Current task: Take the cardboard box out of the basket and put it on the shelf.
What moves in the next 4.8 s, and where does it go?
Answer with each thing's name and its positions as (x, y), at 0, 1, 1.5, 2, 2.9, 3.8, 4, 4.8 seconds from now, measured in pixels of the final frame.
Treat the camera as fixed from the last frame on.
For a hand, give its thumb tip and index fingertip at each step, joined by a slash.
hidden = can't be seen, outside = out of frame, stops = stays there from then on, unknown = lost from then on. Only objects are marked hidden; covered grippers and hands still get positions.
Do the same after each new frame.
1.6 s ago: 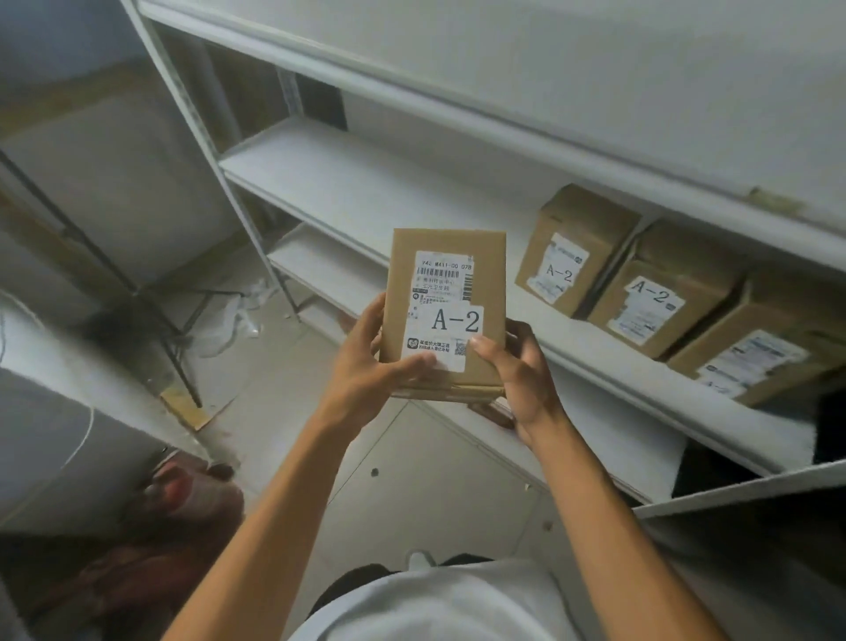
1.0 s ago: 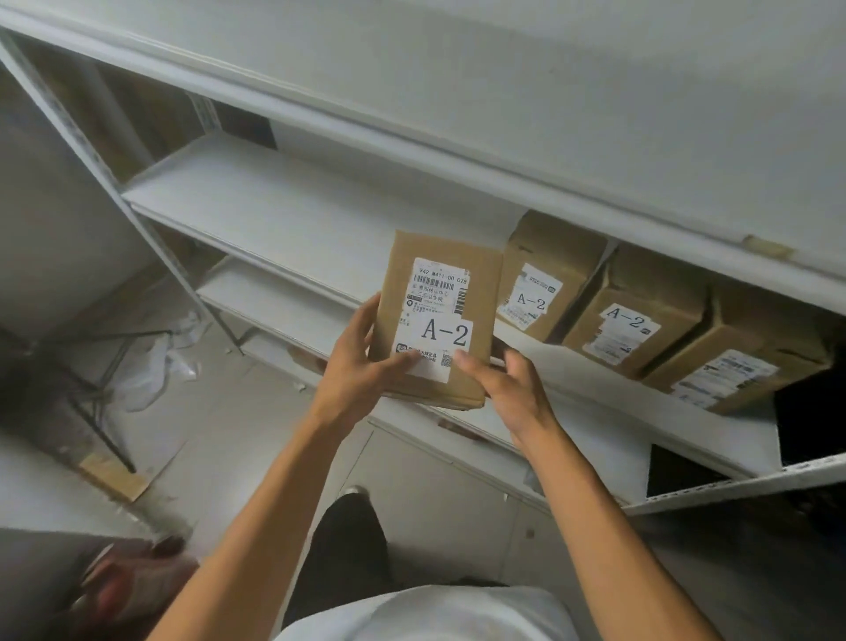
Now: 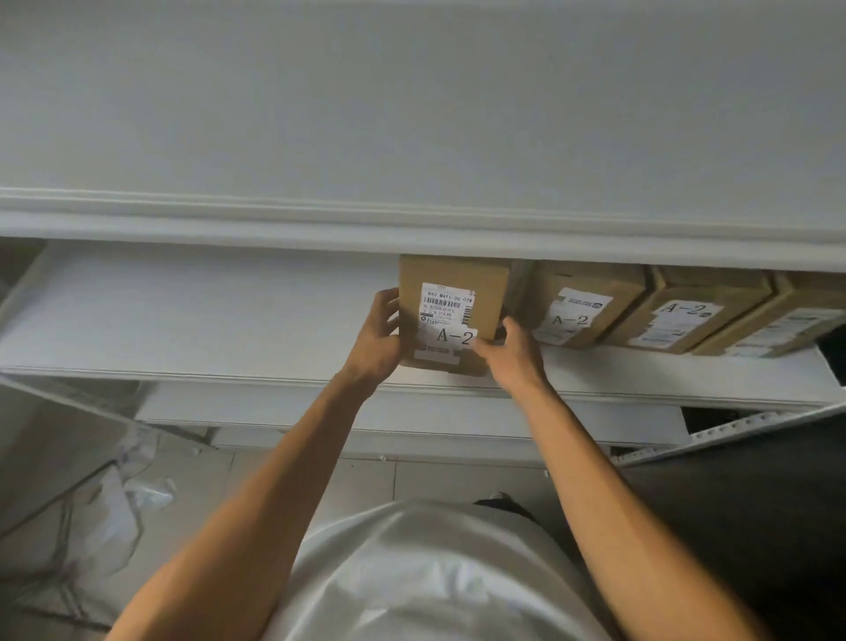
cardboard box with A-2 label: (451, 315) (468, 291) (488, 292) (497, 295) (493, 283) hidden hidden hidden
left hand: (412, 332)/(409, 298) (426, 352)/(423, 290) (447, 353)/(445, 291) (452, 352)/(447, 296) (394, 489)/(345, 467) outside unknown
right hand: (471, 341)/(479, 330) (476, 353)/(512, 308) (496, 349)/(528, 305) (482, 359)/(521, 316) (431, 433)/(399, 401) outside unknown

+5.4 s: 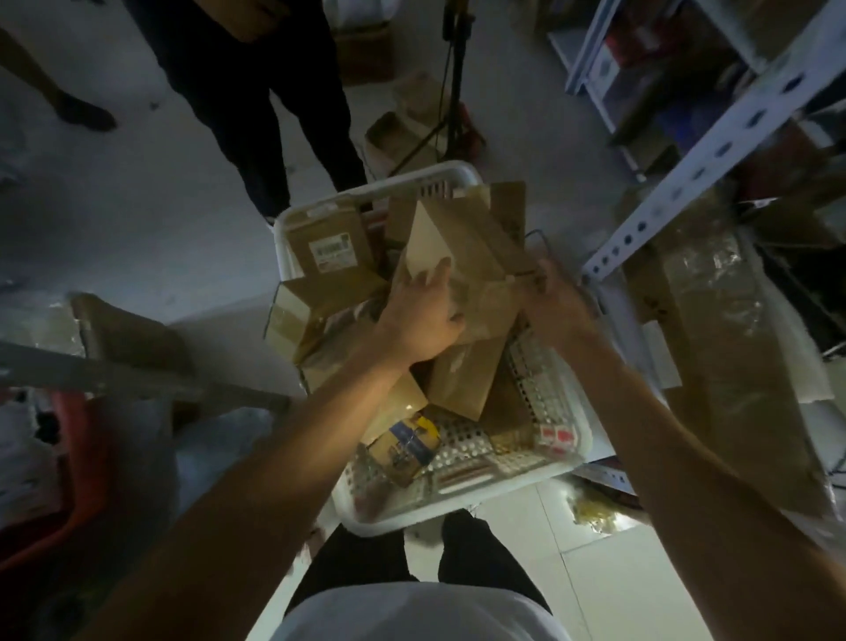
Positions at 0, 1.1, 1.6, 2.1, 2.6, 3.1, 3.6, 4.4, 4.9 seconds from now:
cardboard box with A-2 label: (468, 264) (433, 282) (387, 327) (384, 338) (369, 328) (341, 336) (354, 349) (497, 441) outside
left hand: (465, 314)/(449, 258) (413, 309)/(390, 288) (361, 368)/(336, 343) (360, 335)/(321, 258) (320, 364)/(280, 365) (306, 386)/(253, 374) (340, 422)/(308, 385) (433, 546)/(421, 455) outside
right hand: (509, 279)/(530, 264) (455, 311)/(476, 281) (390, 398)/(441, 303) (419, 430)/(433, 313) (401, 369)/(425, 341) (390, 346)/(418, 302) (373, 439)/(399, 354) (466, 587)/(545, 511) outside

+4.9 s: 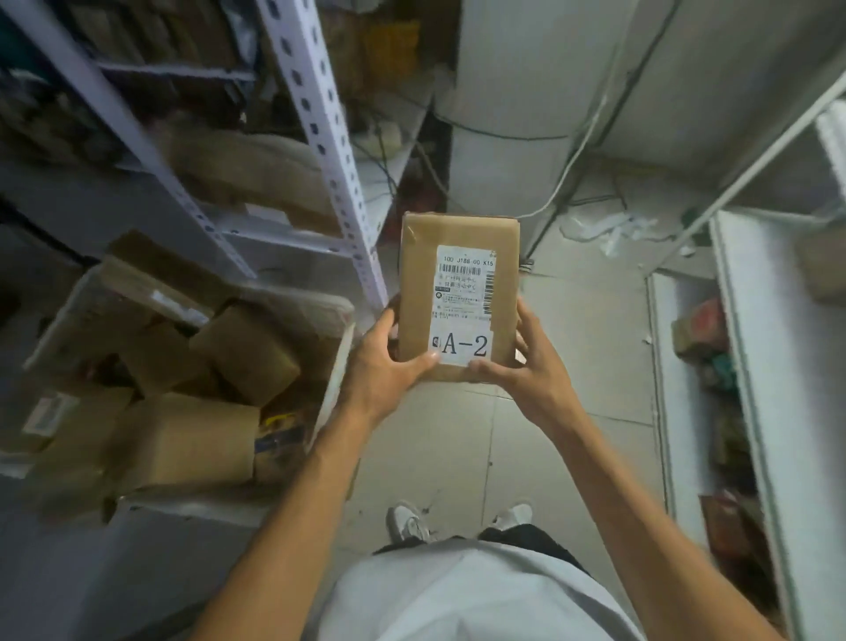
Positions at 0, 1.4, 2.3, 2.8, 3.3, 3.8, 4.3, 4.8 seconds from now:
cardboard box with A-2 label: (459, 296) outside outside outside outside outside hidden hidden
left hand: (438, 352)/(410, 301) outside outside outside outside (664, 228)/(647, 211) (526, 360)/(483, 346) (340, 547)/(291, 552)
right hand: (468, 369)/(502, 293) outside outside outside outside (721, 247)/(714, 216) (573, 317)/(531, 285) (398, 452)/(342, 423)

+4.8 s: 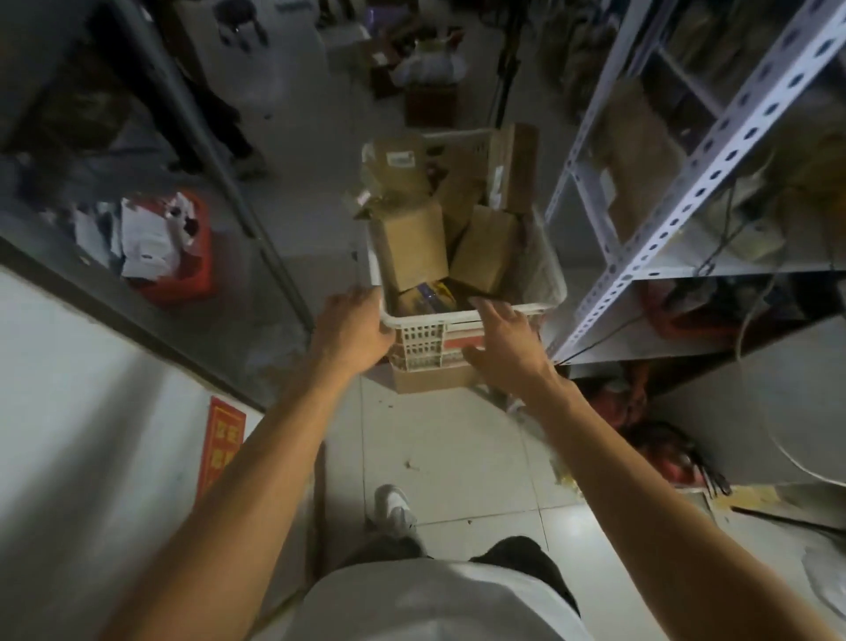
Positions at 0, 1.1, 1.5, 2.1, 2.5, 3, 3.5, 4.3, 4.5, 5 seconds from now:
narrow taped cardboard box with A-2 label: (383, 198) (383, 198) (388, 185) (394, 179) (416, 176) (447, 180) (482, 215) (545, 399) (596, 482) outside
left hand: (390, 328)/(379, 299) (357, 186)/(337, 169) (361, 175)/(348, 177) (375, 174)/(373, 173) (407, 177)/(404, 162) (438, 165)/(441, 163) (454, 222)/(451, 192) (563, 360)/(604, 366) (611, 432)/(658, 451) (840, 611)/outside
right hand: (466, 348)/(472, 299) (394, 178)/(401, 160) (358, 153)/(378, 156) (392, 164)/(408, 159) (415, 168)/(439, 174) (470, 181)/(469, 187) (459, 231)/(488, 228) (567, 428)/(595, 400) (629, 524)/(656, 486) outside

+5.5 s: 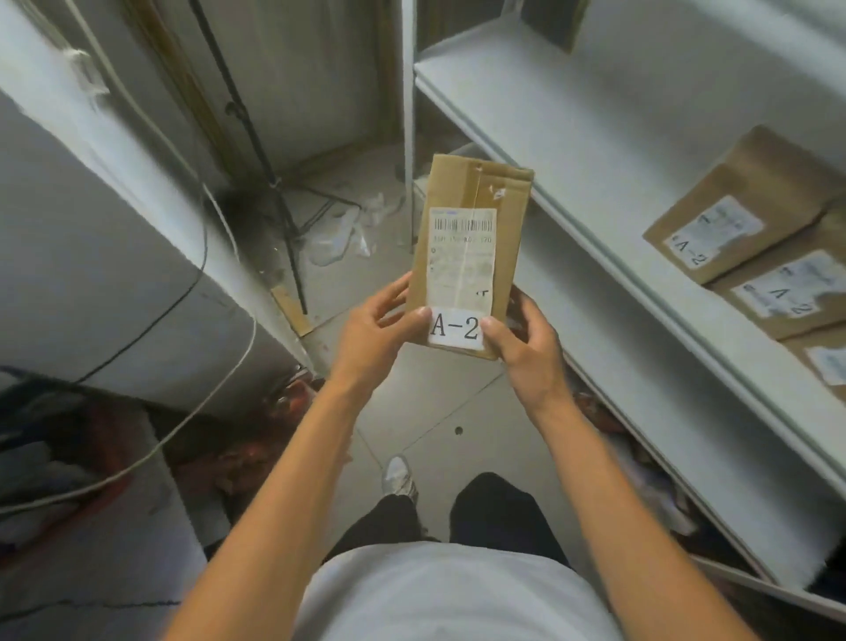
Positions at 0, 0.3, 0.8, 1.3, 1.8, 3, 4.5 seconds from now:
narrow taped cardboard box with A-2 label: (468, 254) (542, 217) (616, 155) (644, 150) (664, 153) (668, 154) hidden
left hand: (431, 308)/(420, 273) (493, 269)/(493, 230) (561, 199)/(573, 166) (599, 188)/(610, 155) (600, 189)/(621, 153) (504, 192)/(499, 174) outside
right hand: (480, 316)/(489, 281) (538, 278)/(555, 252) (614, 210)/(626, 188) (621, 213)/(652, 181) (617, 212)/(664, 202) (548, 201)/(561, 176) outside

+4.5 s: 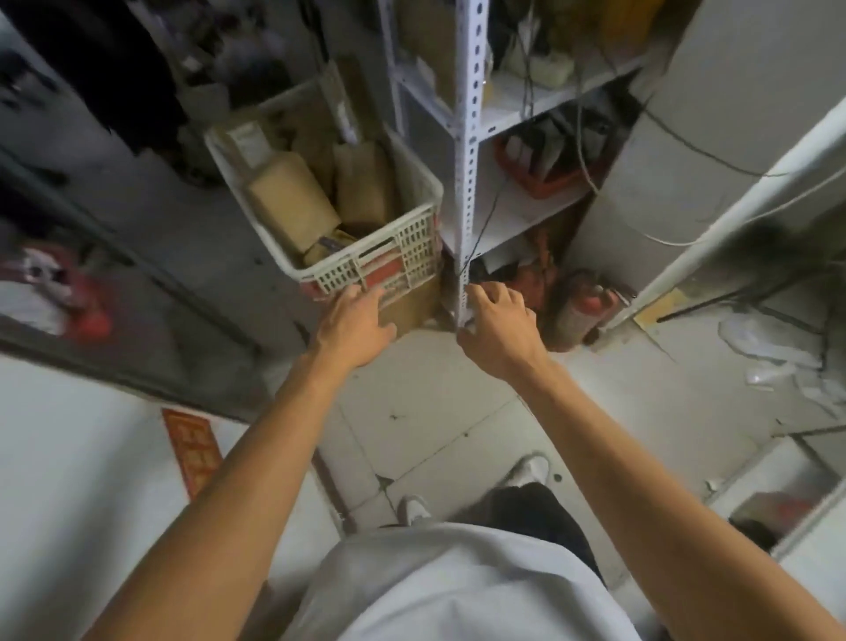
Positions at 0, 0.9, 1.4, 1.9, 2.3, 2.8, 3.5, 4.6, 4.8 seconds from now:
small cardboard box with tilted A-2 sticker: (292, 201) (292, 201) (287, 193) (302, 211) (310, 220) (331, 241) (332, 241) (340, 252) (344, 252)
left hand: (394, 328)/(383, 292) (265, 216)/(244, 196) (238, 185)/(225, 178) (253, 177)/(248, 190) (269, 198)/(251, 187) (304, 204)/(281, 192) (312, 208)/(288, 195) (322, 241)/(275, 209) (320, 223)/(286, 188)
right hand: (460, 330)/(465, 292) (312, 199)/(310, 171) (269, 160)/(275, 141) (258, 168)/(280, 141) (279, 194)/(305, 160) (308, 202)/(337, 206) (318, 214)/(323, 199) (343, 257)/(343, 216) (344, 252)/(338, 215)

